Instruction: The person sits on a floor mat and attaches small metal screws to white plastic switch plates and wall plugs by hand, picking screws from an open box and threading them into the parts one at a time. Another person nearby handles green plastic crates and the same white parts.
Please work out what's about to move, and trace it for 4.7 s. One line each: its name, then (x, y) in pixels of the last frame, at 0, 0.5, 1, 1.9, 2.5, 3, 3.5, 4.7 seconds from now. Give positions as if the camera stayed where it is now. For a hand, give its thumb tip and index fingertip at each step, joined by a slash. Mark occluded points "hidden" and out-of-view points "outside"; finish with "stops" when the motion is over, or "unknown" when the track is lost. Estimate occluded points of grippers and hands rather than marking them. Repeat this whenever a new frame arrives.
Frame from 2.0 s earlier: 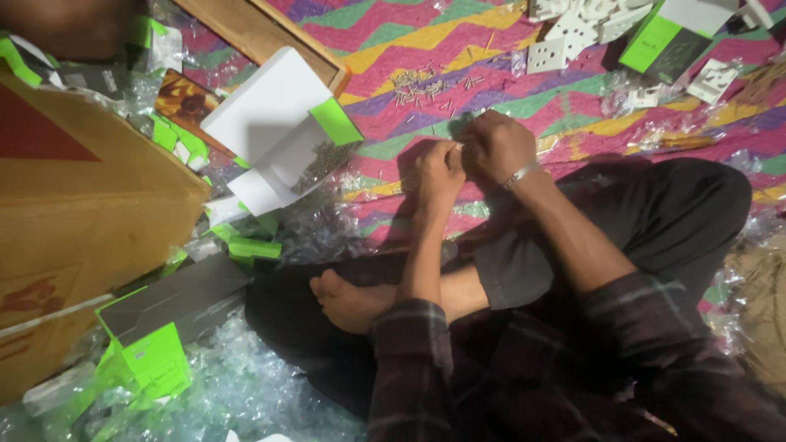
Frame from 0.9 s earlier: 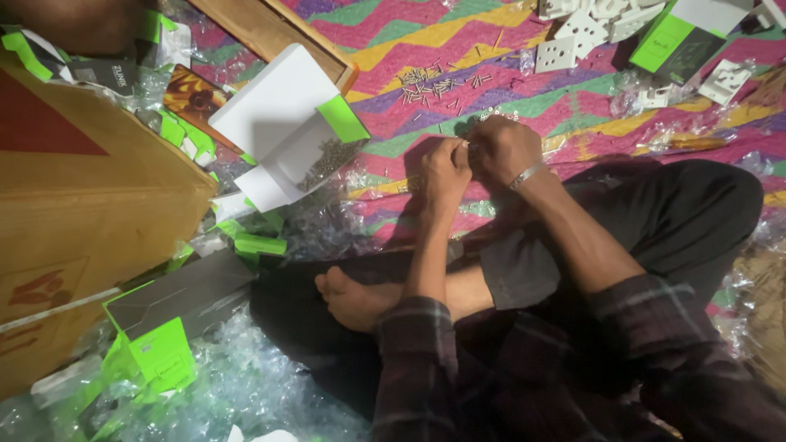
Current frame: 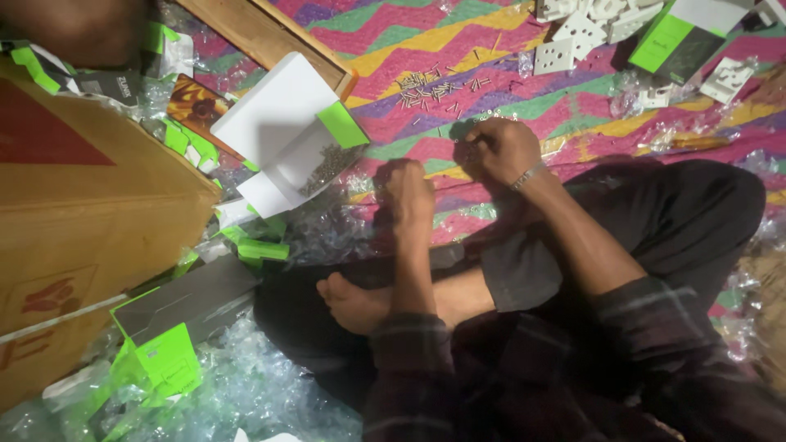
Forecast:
small metal screw: hidden (429, 162) (454, 152) (459, 148) (416, 124) hidden hidden hidden
small metal screw: hidden hidden hidden hidden hidden hidden (434, 175) (460, 143)
left hand: (423, 174)/(423, 174) (425, 185)/(429, 174) (453, 154)/(448, 152) (454, 146)/(452, 147) (427, 136)/(416, 125) (429, 188)/(421, 191) (438, 179)/(430, 183) (457, 139)/(461, 135)
right hand: (479, 145)/(473, 136) (476, 147)/(468, 139) (458, 160)/(461, 156) (476, 144)/(471, 137) (482, 140)/(478, 135) (474, 145)/(469, 138) (472, 147)/(466, 141) (466, 153)/(469, 144)

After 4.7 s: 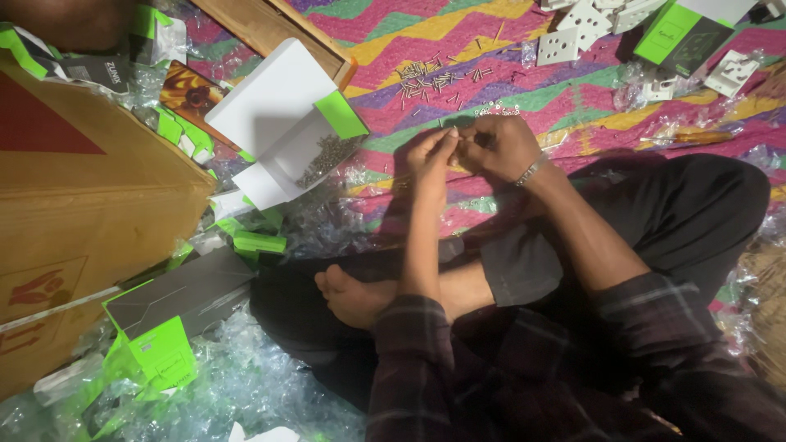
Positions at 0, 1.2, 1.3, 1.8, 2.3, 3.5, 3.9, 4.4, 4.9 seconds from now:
left hand: (457, 131)/(461, 127) (465, 137)/(464, 141) (467, 140)/(465, 145) (466, 137)/(463, 142) (467, 135)/(465, 138) (442, 122)/(454, 109) (456, 130)/(458, 111) (464, 131)/(459, 116) (460, 134)/(461, 136)
right hand: (466, 145)/(468, 136) (484, 131)/(481, 124) (479, 146)/(478, 136) (477, 144)/(478, 133) (479, 141)/(480, 131) (469, 149)/(462, 132) (466, 149)/(467, 135) (470, 140)/(477, 132) (469, 143)/(471, 132)

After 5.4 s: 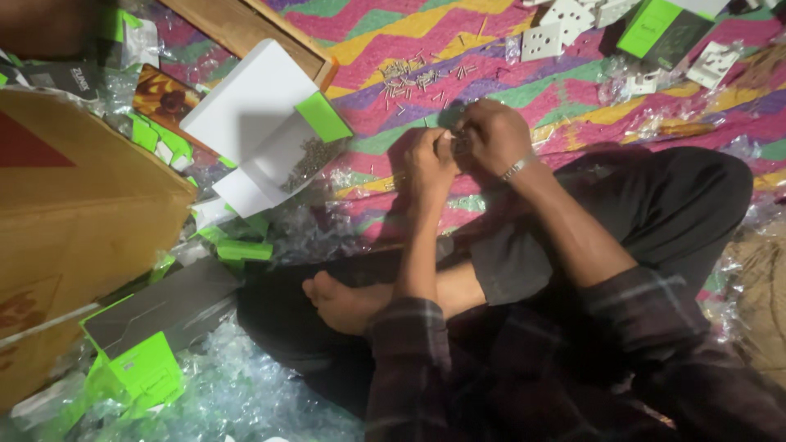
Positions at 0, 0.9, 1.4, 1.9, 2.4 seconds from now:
small metal screw: (451, 135) (446, 132) (403, 106) hidden hidden
left hand: (447, 134)/(446, 131) (441, 129)/(440, 128) (410, 110)/(395, 98) (335, 137)/(286, 125) (313, 122)/(305, 119)
right hand: (471, 131)/(464, 125) (465, 134)/(462, 127) (470, 133)/(463, 127) (452, 128)/(446, 122) (435, 126)/(428, 115)

